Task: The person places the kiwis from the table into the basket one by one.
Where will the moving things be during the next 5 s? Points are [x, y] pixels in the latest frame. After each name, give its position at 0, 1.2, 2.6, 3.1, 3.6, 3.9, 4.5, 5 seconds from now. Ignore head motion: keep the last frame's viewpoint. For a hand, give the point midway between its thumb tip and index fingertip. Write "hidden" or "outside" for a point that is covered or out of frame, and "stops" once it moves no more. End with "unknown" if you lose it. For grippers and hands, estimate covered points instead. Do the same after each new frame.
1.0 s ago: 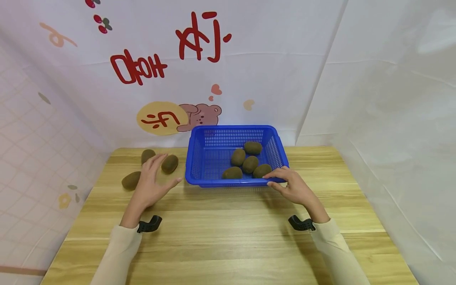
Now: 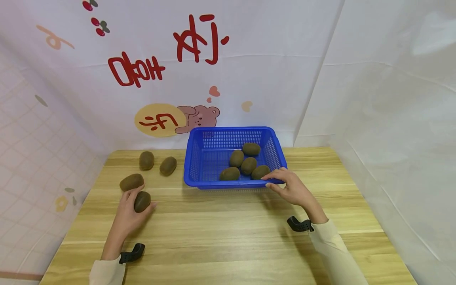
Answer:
brown kiwi: [142, 201] [148, 191] [175, 167] [187, 161] [195, 158] [213, 171] stops
left hand: [148, 196] [154, 188] [182, 164] [193, 157] [202, 155] [200, 155] [180, 153] [165, 158]

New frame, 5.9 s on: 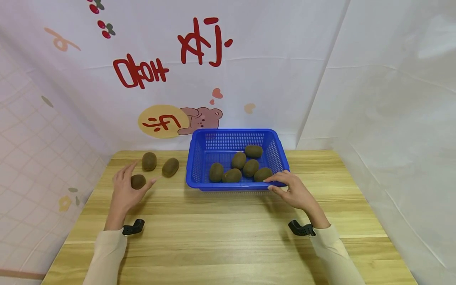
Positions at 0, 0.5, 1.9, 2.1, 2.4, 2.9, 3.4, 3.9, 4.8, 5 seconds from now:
brown kiwi: [137, 182] [136, 184] [145, 172] [147, 170] [154, 165] [166, 159] [176, 154] [185, 148] [224, 154] [224, 154]
left hand: [143, 172] [135, 181] [145, 171] [148, 169] [155, 164] [168, 158] [176, 152] [187, 145] [195, 143] [190, 143]

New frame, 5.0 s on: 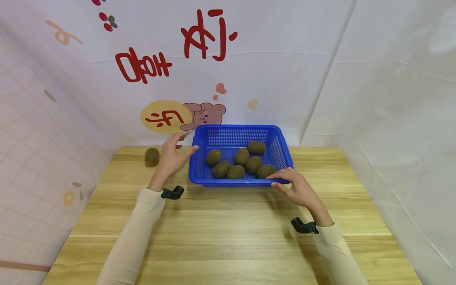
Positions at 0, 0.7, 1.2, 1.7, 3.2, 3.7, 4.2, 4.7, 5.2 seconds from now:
brown kiwi: [175, 164] [175, 164] [174, 162] [174, 162] [177, 147] [183, 144] [191, 143] [201, 145] [210, 162]
left hand: [193, 140] [180, 150] [179, 159] [176, 160] [180, 145] [186, 142] [195, 140] [203, 140] [193, 139]

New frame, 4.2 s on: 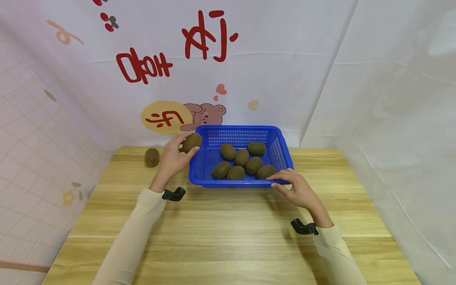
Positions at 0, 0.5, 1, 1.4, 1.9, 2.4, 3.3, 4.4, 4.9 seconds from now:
brown kiwi: [191, 143] [202, 146] [210, 162] stops
brown kiwi: [152, 158] [152, 158] [152, 158] [152, 158] [152, 158] [152, 158] [153, 157] [158, 157] [164, 154]
left hand: [196, 140] [203, 141] [194, 139] [180, 140] [167, 144] [161, 150] [154, 155] [162, 155] [168, 153]

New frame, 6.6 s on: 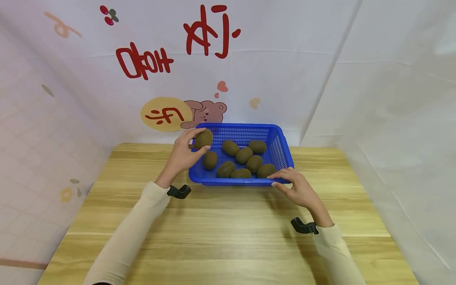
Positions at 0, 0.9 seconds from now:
brown kiwi: [204, 140] [236, 156]

